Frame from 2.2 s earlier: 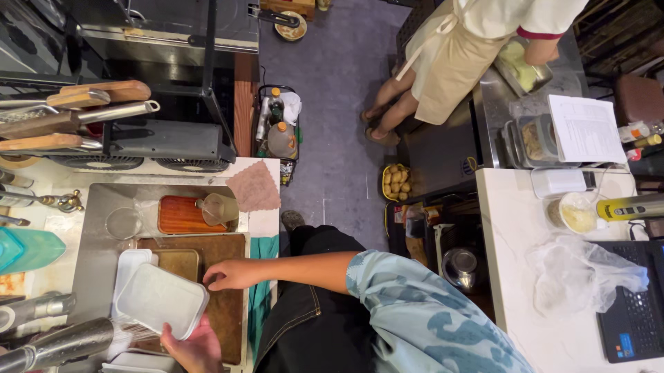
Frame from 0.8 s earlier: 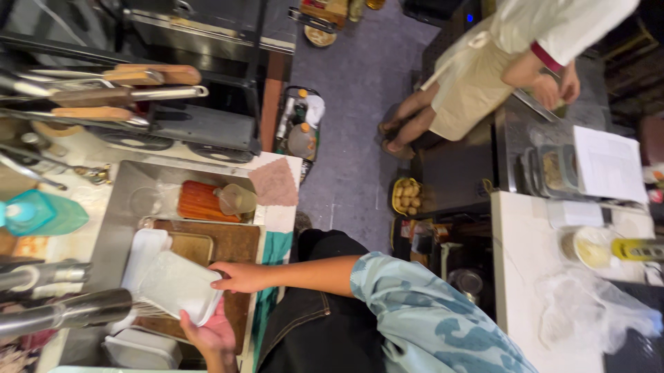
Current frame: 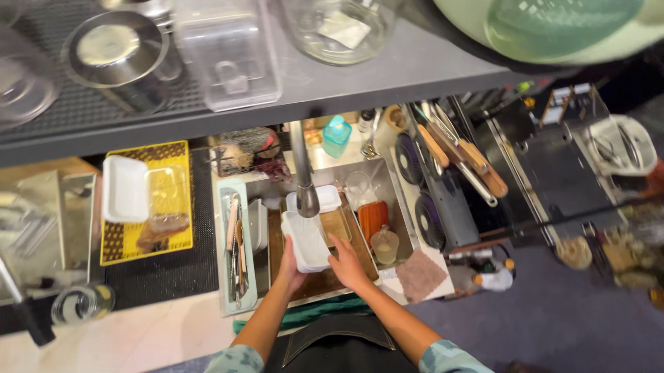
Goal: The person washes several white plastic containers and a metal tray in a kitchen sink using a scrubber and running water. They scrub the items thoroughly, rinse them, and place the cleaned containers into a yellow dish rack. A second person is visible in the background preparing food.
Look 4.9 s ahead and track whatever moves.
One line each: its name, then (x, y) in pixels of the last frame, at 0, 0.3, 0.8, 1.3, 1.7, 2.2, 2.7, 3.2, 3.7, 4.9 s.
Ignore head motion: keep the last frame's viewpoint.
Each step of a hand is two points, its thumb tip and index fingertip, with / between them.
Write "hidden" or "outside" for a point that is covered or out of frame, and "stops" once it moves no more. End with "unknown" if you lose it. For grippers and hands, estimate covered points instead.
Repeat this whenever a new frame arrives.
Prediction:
white rectangular plastic container: (309, 241) (314, 238) (316, 234) (317, 237) (317, 235) (314, 206) (303, 223) (306, 213) stops
left hand: (286, 237)/(306, 233) (304, 227)/(309, 222) (308, 222)/(315, 218) (308, 226)/(316, 221) (300, 225)/(318, 223) (300, 198)/(316, 199) (293, 203)/(309, 201) (300, 201)/(303, 197) (302, 200)/(305, 197) (292, 203)/(306, 206)
right hand: (330, 257)/(328, 238) (306, 225)/(304, 211) (318, 214)/(309, 214) (312, 229)/(310, 215) (313, 219)/(310, 219) (306, 223)/(301, 202) (292, 217)/(295, 198) (299, 216)/(305, 196) (304, 208)/(306, 201) (299, 219)/(298, 215)

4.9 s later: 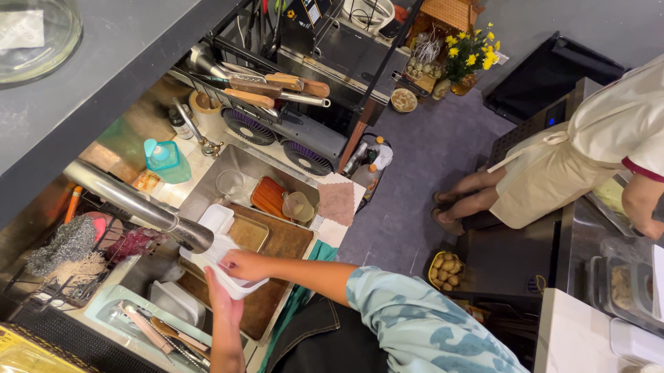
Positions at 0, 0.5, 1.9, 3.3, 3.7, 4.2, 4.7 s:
white rectangular plastic container: (228, 267) (223, 264) (225, 262) (244, 261) (244, 258) (237, 260) (233, 270)
left hand: (206, 270)/(223, 257) (207, 268)/(220, 253) (206, 265)/(223, 253) (220, 270)/(234, 253) (221, 265)/(234, 248) (216, 267)/(232, 252) (211, 271)/(228, 256)
right hand: (229, 273)/(224, 270) (224, 268)/(216, 261) (247, 285)/(232, 285) (225, 255)/(215, 261) (222, 252)/(215, 250) (218, 268)/(220, 258) (265, 275)/(240, 266)

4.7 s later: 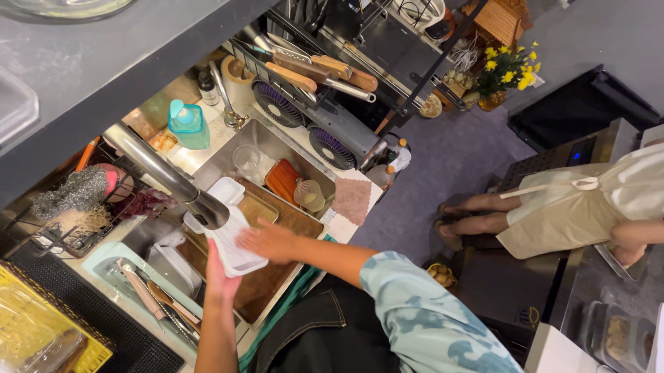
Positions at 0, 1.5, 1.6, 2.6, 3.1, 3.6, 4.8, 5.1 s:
white rectangular plastic container: (233, 243) (249, 236) (245, 239) (267, 225) (254, 224) (245, 230) (240, 225) (233, 248)
left hand: (212, 240)/(231, 228) (230, 238)/(242, 227) (226, 241)/(239, 228) (259, 214)/(252, 205) (245, 221)/(228, 208) (248, 222)/(224, 212) (239, 216)/(218, 208) (230, 237)/(207, 228)
right hand: (263, 254)/(241, 241) (237, 233)/(226, 223) (238, 240)/(225, 227) (269, 206)/(263, 206) (242, 183)/(242, 199) (240, 198)/(249, 199) (243, 213)/(239, 198) (250, 228)/(242, 221)

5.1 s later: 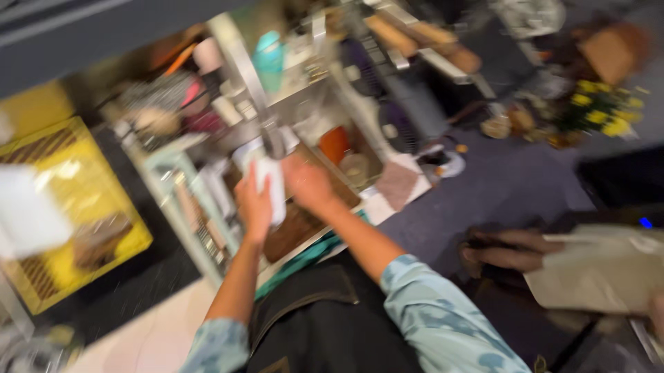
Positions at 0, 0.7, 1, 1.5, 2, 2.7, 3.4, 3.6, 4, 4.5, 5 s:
white rectangular plastic container: (268, 189) (277, 188) (277, 183) (270, 188) (262, 188) (267, 178) (284, 185) (279, 181) (282, 183) (261, 173) (272, 182)
left hand: (269, 177)/(252, 160) (273, 185)/(270, 169) (272, 178)/(270, 167) (276, 197)/(259, 167) (262, 190)/(252, 167) (241, 163)/(265, 158) (261, 181)/(277, 176) (261, 173)/(274, 171) (274, 174)/(279, 173) (240, 170)/(267, 167) (254, 177)/(273, 169)
right hand: (292, 176)/(287, 167) (272, 161)/(271, 164) (270, 161)/(266, 162) (261, 151)/(258, 151) (244, 154)/(238, 162) (275, 191)/(271, 188) (259, 187)/(263, 162) (265, 207)/(258, 190) (283, 207)/(275, 202) (267, 192)/(255, 183) (300, 162)/(285, 147)

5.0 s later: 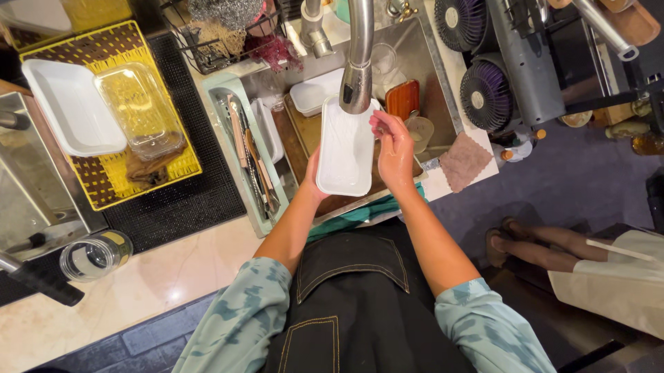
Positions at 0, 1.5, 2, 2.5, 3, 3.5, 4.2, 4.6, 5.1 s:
white rectangular plastic container: (347, 147) (323, 122) (149, 102) (160, 112) stops
white rectangular plastic container: (314, 94) (314, 94) (314, 94) (314, 94) (321, 124) (344, 153) (405, 140) (398, 139) (409, 147)
left hand: (326, 139)/(346, 135) (352, 133)/(346, 99) (177, 101)/(130, 89) (266, 152)/(250, 125) (290, 203)/(287, 179) (346, 176)/(331, 146) (365, 152)/(378, 103) (348, 149)/(360, 111) (370, 139)/(396, 121)
right hand: (385, 132)/(375, 113) (371, 139)/(364, 136) (356, 151)/(349, 148) (351, 132)/(352, 120) (347, 131)/(348, 125) (384, 144)/(369, 139) (354, 173)/(347, 169) stops

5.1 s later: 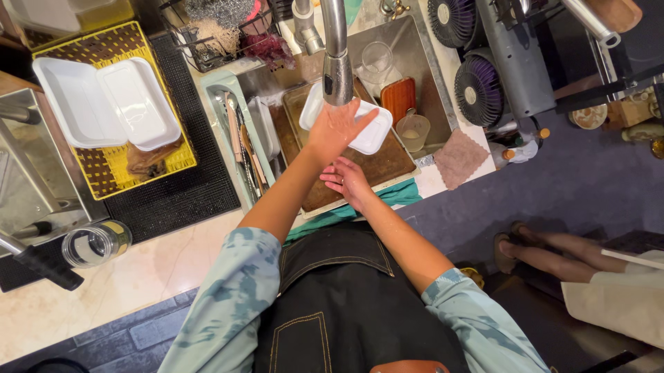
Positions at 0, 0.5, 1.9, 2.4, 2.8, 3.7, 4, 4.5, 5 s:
white rectangular plastic container: (347, 118) (355, 132) (364, 92) (364, 99) (332, 119) (349, 139) (342, 140) (323, 143) (324, 148)
left hand: (350, 127)/(376, 109) (358, 145)/(387, 122) (371, 109)/(358, 62) (359, 101)/(347, 82) (304, 113)/(332, 109) (330, 131)/(353, 130) (318, 127)/(347, 127) (296, 132)/(325, 128) (302, 134)/(332, 132)
right hand: (334, 163)/(329, 161) (341, 157)/(332, 154) (340, 159)/(330, 157) (349, 152)/(336, 155) (358, 150)/(347, 150) (354, 149)/(340, 146) (368, 131)/(348, 129) (327, 104)/(332, 98) (333, 109)/(338, 107)

